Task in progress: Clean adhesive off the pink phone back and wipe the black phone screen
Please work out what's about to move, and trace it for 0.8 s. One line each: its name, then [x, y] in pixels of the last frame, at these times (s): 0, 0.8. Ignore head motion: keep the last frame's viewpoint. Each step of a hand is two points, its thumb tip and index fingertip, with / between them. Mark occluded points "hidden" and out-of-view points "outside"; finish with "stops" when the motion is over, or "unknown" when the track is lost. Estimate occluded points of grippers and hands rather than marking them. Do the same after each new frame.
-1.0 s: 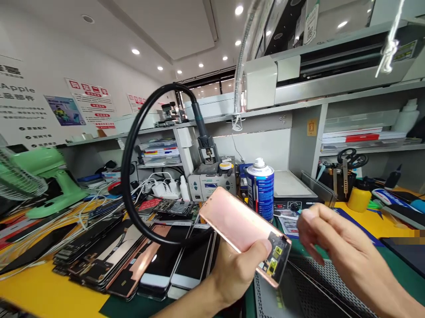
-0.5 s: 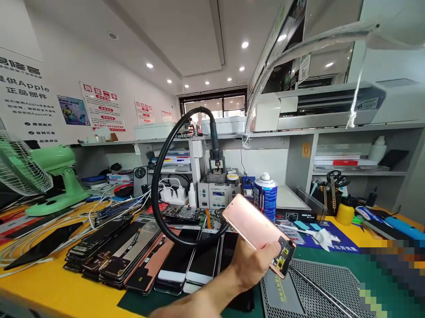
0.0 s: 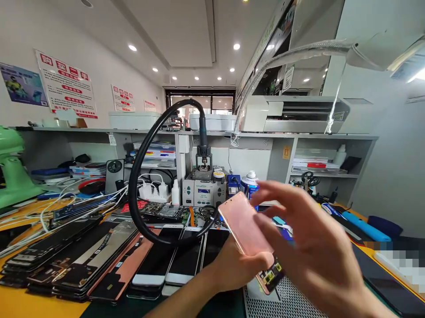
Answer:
pink phone back panel: [251, 240] [262, 236]
left hand: [275, 257]/[277, 248] [263, 230]/[282, 248]
right hand: [257, 219]/[253, 193] [271, 220]/[276, 232]

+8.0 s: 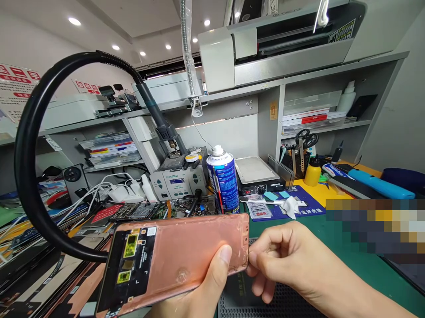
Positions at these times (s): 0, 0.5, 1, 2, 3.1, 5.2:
pink phone back panel: hidden hidden [181, 251] [191, 248] [189, 244] hidden
right hand: [256, 271]/[254, 276] [258, 266]/[254, 269] [262, 275]/[262, 274] [271, 289]/[270, 281] [266, 286]/[264, 280] [260, 274]/[261, 280]

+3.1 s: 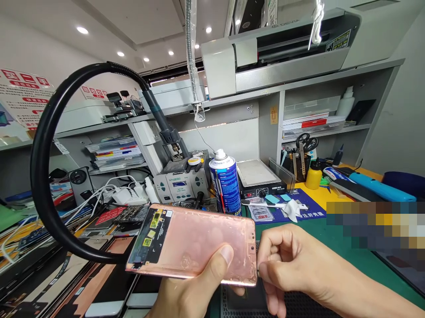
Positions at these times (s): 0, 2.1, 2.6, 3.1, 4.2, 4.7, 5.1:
pink phone back panel: [194, 245] hidden hidden [192, 252] [193, 249] [189, 244] [186, 240]
right hand: [268, 286]/[267, 281] [263, 275]/[264, 281] [260, 272]/[269, 273] [271, 289]/[273, 282] [268, 289]/[275, 281] [267, 290]/[269, 276] [269, 293]/[270, 278]

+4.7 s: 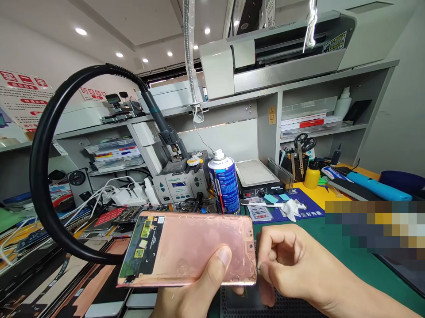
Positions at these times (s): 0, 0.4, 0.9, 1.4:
pink phone back panel: [188, 243] [185, 239] stops
right hand: [265, 289]/[267, 275] [267, 291]/[268, 276] [253, 253]/[261, 270] [256, 251]/[259, 264]

